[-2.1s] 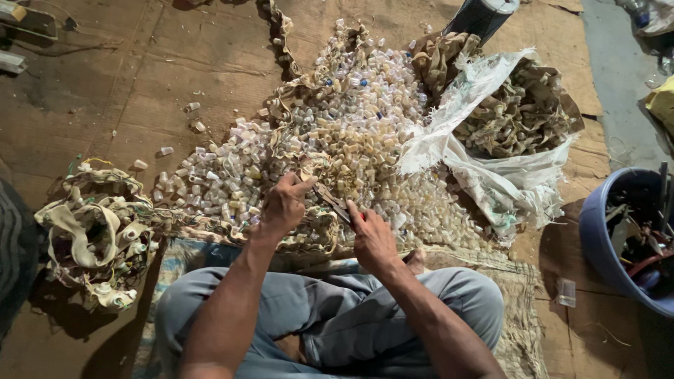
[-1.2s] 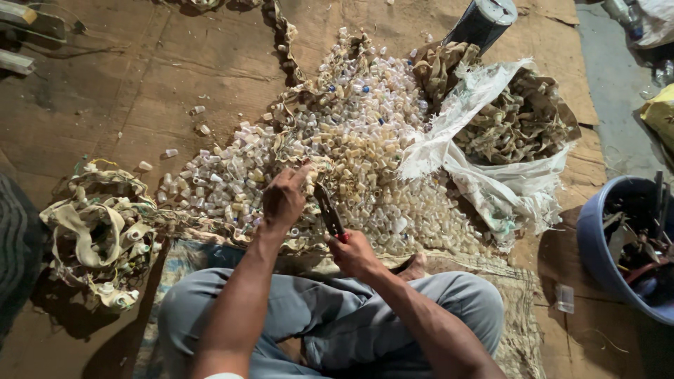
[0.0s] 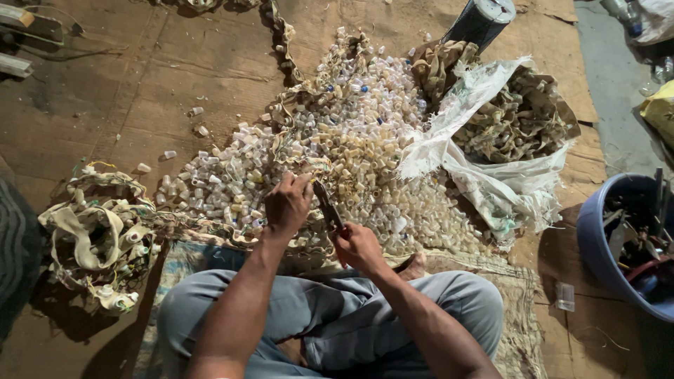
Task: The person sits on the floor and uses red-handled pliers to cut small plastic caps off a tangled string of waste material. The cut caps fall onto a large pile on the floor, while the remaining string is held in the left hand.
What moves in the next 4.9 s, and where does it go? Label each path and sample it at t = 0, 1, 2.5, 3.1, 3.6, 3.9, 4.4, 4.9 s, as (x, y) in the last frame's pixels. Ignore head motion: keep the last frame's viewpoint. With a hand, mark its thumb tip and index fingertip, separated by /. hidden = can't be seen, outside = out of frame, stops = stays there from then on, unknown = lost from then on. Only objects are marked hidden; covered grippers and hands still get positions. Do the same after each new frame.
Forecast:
red-handled pliers: (333, 219) (363, 216) (337, 220) (331, 222) (344, 223) (344, 216) (350, 200) (352, 188)
tangled beige string with plastic caps: (306, 181) (305, 181) (306, 178) (305, 178) (295, 184) (289, 187) (308, 196) (328, 208)
left hand: (309, 185)/(308, 177) (305, 180)/(303, 177) (308, 183)/(312, 178) (307, 184)/(310, 179) (296, 178)/(294, 176) (289, 190)/(282, 189) (304, 202)/(304, 189) (321, 210)/(323, 205)
right hand: (333, 233)/(338, 240) (362, 218)/(352, 218) (343, 250)/(340, 239) (325, 233)/(332, 248) (336, 230)/(339, 237) (339, 225)/(338, 229) (342, 217)/(340, 203) (338, 209)/(348, 190)

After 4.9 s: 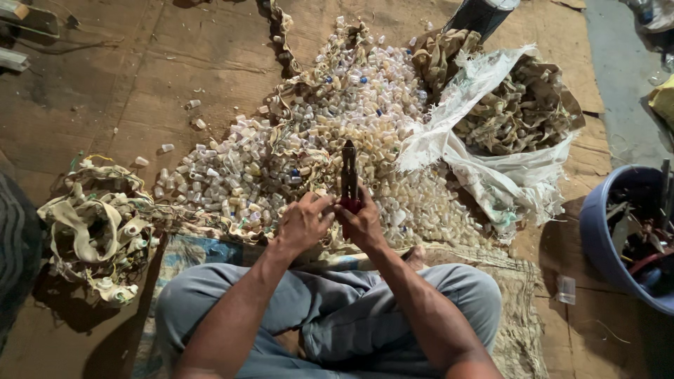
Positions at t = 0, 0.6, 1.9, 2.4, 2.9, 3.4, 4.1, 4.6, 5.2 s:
red-handled pliers: (350, 184) (356, 191) (361, 200) (332, 216) (332, 218) (332, 219) stops
tangled beige string with plastic caps: (325, 204) (322, 202) (307, 193) (303, 187) (302, 188) (301, 191) (297, 190) (300, 188) (302, 191)
left hand: (318, 206)/(320, 201) (328, 206)/(327, 203) (312, 186)/(309, 181) (302, 183)/(300, 183) (300, 186)/(299, 188) (299, 192)/(297, 185) (291, 185)/(290, 185) (297, 183)/(293, 187) (303, 186)/(295, 191)
right hand: (335, 205)/(346, 186) (341, 198)/(349, 188) (356, 214)/(352, 200) (347, 245)/(333, 216) (346, 244)/(333, 215) (348, 247)/(332, 217) (333, 242)/(325, 225) (340, 249)/(327, 230) (339, 246)/(326, 218)

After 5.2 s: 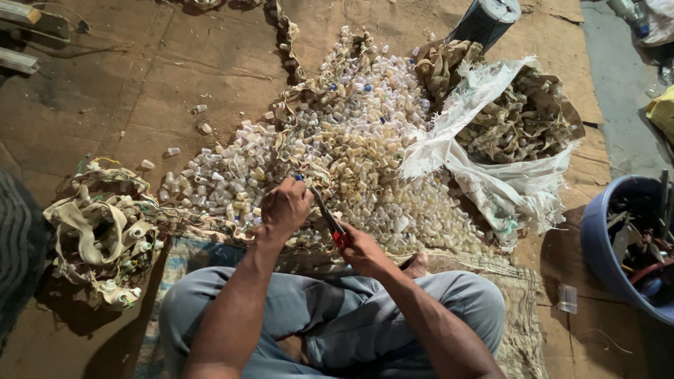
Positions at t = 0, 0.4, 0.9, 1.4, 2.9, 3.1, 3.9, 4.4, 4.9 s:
red-handled pliers: (333, 224) (334, 224) (333, 220) (342, 220) (351, 226) (351, 226) (354, 219) (352, 216) (354, 207)
tangled beige string with plastic caps: (309, 193) (309, 192) (309, 191) (298, 192) (327, 208) (332, 210) (325, 213) (319, 206) (314, 201)
left hand: (309, 188)/(302, 193) (272, 230)/(297, 206) (312, 191)/(306, 189) (291, 179)/(289, 186) (326, 204)/(319, 195) (331, 219)/(329, 200) (322, 196)/(319, 192) (319, 195)/(316, 191) (313, 190)/(311, 187)
right hand: (343, 249)/(331, 221) (343, 245)/(334, 218) (328, 233)/(334, 241) (336, 231)/(338, 236) (350, 200)/(346, 197) (348, 199)/(341, 198) (359, 230)/(374, 219) (348, 221)/(350, 231) (354, 223)/(357, 228)

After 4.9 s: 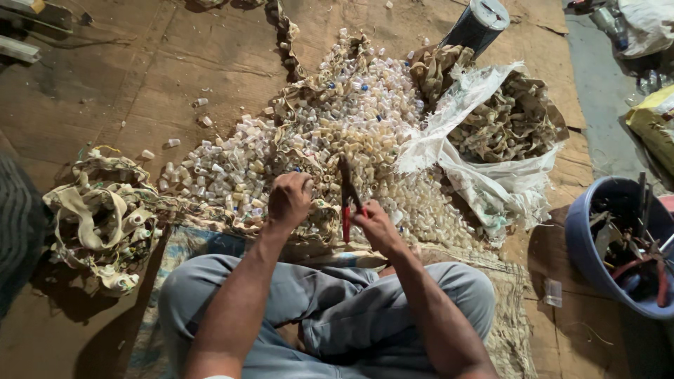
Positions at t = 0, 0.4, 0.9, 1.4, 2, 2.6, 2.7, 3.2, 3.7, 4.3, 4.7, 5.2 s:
red-handled pliers: (351, 199) (337, 214) (338, 214) (339, 214) (354, 210) (348, 196) (349, 198) hidden hidden (354, 223) (347, 203) (351, 190)
tangled beige string with plastic caps: (312, 192) (308, 186) (311, 188) (313, 189) (318, 203) (297, 191) (296, 188) (321, 195) (332, 204) (335, 198) (316, 190) (309, 187)
left hand: (311, 181)/(309, 178) (307, 179)/(306, 173) (305, 183)/(309, 176) (304, 182)/(308, 175) (310, 185)/(302, 183) (292, 175)/(295, 177) (291, 171)/(297, 173) (308, 177)/(314, 178) (336, 206)/(330, 193) (331, 198)/(330, 199) (318, 187)/(316, 189) (306, 178)/(304, 181)
right hand: (351, 215)/(353, 219) (336, 232)/(342, 233) (337, 231)/(348, 233) (333, 227)/(342, 228) (351, 208)/(346, 209) (343, 213)/(342, 211) (345, 212)/(342, 208) (338, 203)/(341, 191) (341, 203)/(337, 201) (352, 191)/(344, 190) (350, 222)/(363, 211) (348, 208)/(351, 211)

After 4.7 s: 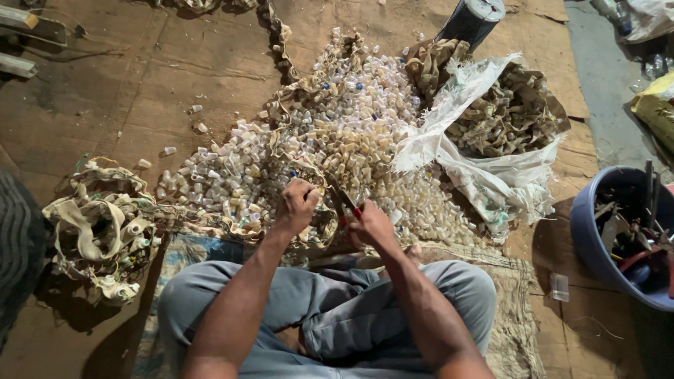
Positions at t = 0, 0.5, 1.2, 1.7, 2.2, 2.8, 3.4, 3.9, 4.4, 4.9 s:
red-handled pliers: (347, 206) (349, 194) (334, 219) (334, 215) (344, 214) (347, 206) (351, 217) (355, 227) (357, 211) (360, 203)
tangled beige string with plastic caps: (314, 195) (307, 192) (307, 188) (308, 188) (289, 186) (289, 186) (325, 198) (331, 208) (328, 207) (318, 198)
left hand: (315, 192)/(314, 193) (304, 183)/(302, 186) (303, 181)/(303, 186) (308, 185)/(306, 185) (283, 180)/(282, 184) (284, 171)/(287, 172) (324, 191)/(318, 180) (327, 204)/(323, 197) (327, 200)/(323, 200) (318, 193)/(315, 192)
right hand: (350, 225)/(362, 214) (346, 212)/(350, 214) (339, 241)/(339, 234) (339, 235)/(339, 220) (342, 223)/(346, 229) (346, 217)/(343, 216) (340, 207)/(338, 208) (347, 204)/(344, 213) (358, 200)/(365, 200) (351, 215)/(355, 213)

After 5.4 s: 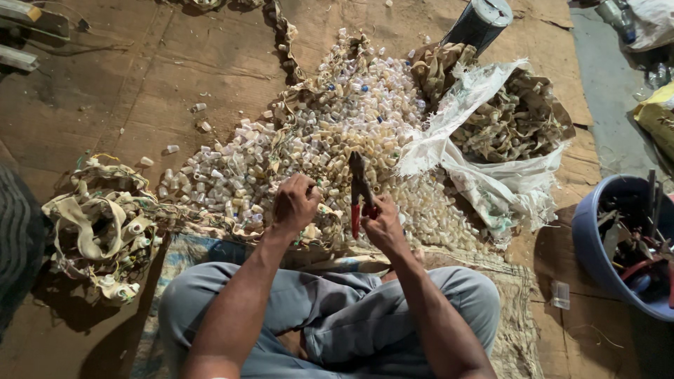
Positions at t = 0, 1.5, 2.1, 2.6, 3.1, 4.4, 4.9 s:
red-handled pliers: (361, 195) (351, 214) (353, 212) (359, 232) (359, 232) (359, 214) (359, 201)
tangled beige string with plastic caps: (315, 195) (301, 188) (302, 188) (313, 186) (328, 200) (316, 196) (312, 189)
left hand: (313, 188)/(311, 187) (299, 180)/(297, 177) (302, 181)/(301, 177) (313, 182)/(320, 179) (330, 201)/(324, 194) (321, 197)/(313, 185) (313, 188)/(311, 180)
right hand: (362, 214)/(363, 215) (340, 220)/(348, 237) (348, 224)/(346, 223) (353, 202)/(357, 190) (340, 207)/(336, 198) (351, 223)/(358, 225) (350, 213)/(351, 205)

